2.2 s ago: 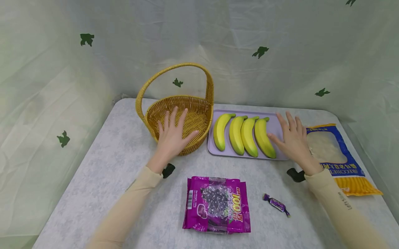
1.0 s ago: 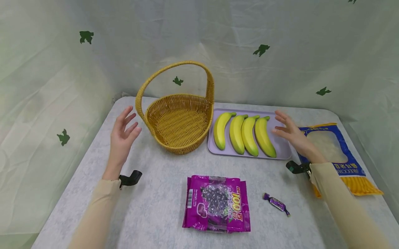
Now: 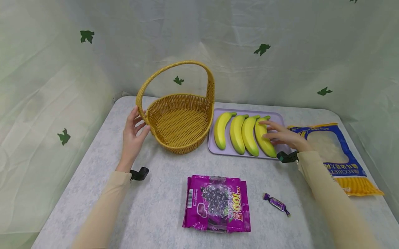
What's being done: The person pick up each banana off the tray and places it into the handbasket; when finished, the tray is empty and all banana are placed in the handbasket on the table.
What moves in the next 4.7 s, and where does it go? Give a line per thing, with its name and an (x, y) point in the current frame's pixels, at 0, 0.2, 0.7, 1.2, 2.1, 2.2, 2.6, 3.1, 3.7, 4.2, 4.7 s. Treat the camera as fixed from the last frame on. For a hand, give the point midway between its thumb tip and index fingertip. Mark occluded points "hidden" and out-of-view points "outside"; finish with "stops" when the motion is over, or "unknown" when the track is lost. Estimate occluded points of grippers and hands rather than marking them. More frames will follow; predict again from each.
yellow banana: (263, 137) (263, 137) (262, 135) (245, 131) (187, 123) (183, 122) (172, 126) (165, 130) (167, 133) stops
right hand: (255, 130) (253, 131) (252, 127) (234, 124) (175, 118) (171, 118) (161, 122) (155, 130) (161, 130) (179, 115) (219, 109)

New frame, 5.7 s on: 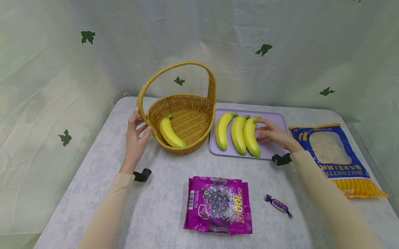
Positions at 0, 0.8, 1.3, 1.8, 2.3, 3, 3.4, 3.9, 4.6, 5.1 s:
yellow banana: (249, 136) (251, 136) (244, 131) (217, 129) (194, 126) (180, 125) (177, 128) stops
right hand: (250, 127) (244, 127) (236, 122) (209, 123) (183, 121) (170, 120) (170, 124) (174, 131) (187, 114) (220, 108)

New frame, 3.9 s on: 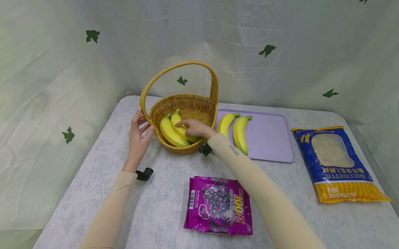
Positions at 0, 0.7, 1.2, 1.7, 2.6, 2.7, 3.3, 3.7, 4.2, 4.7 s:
yellow banana: (239, 135) (239, 135) (239, 135) (239, 135) (238, 136) (238, 136) (240, 133) (234, 128) (211, 126) (195, 120)
right hand: (176, 130) (190, 114) (223, 108) (245, 116) (232, 129) (232, 129) (234, 125) (226, 120) (203, 120) (185, 116)

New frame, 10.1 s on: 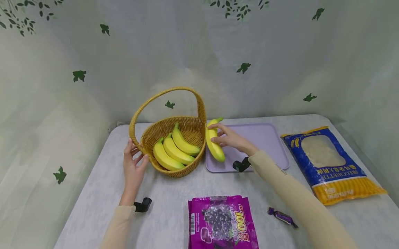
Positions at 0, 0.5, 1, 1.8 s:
yellow banana: (213, 141) (202, 145) (189, 143) (185, 132)
right hand: (204, 133) (195, 136) (184, 137) (179, 130)

